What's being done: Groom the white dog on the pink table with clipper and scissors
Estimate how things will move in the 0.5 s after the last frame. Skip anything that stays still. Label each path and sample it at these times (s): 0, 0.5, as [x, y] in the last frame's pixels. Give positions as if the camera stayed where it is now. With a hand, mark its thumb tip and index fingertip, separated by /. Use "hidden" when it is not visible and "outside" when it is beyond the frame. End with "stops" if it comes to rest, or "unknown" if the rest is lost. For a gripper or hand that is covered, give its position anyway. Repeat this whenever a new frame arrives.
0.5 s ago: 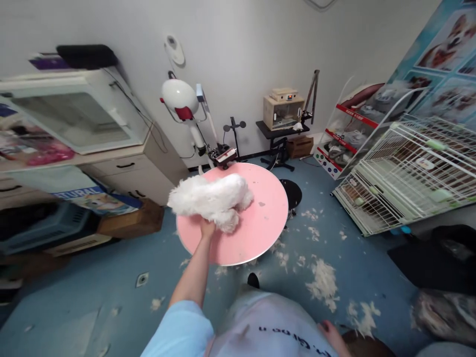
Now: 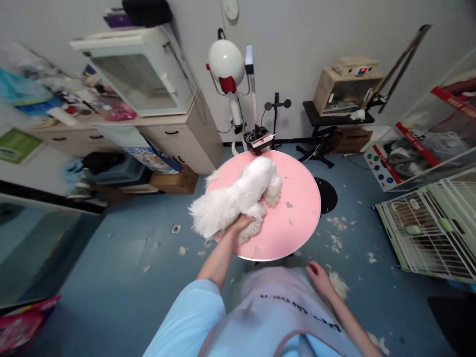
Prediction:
fluffy white dog: [238, 198] [247, 206]
left hand: [256, 219]/[255, 211] [267, 215]/[270, 215]

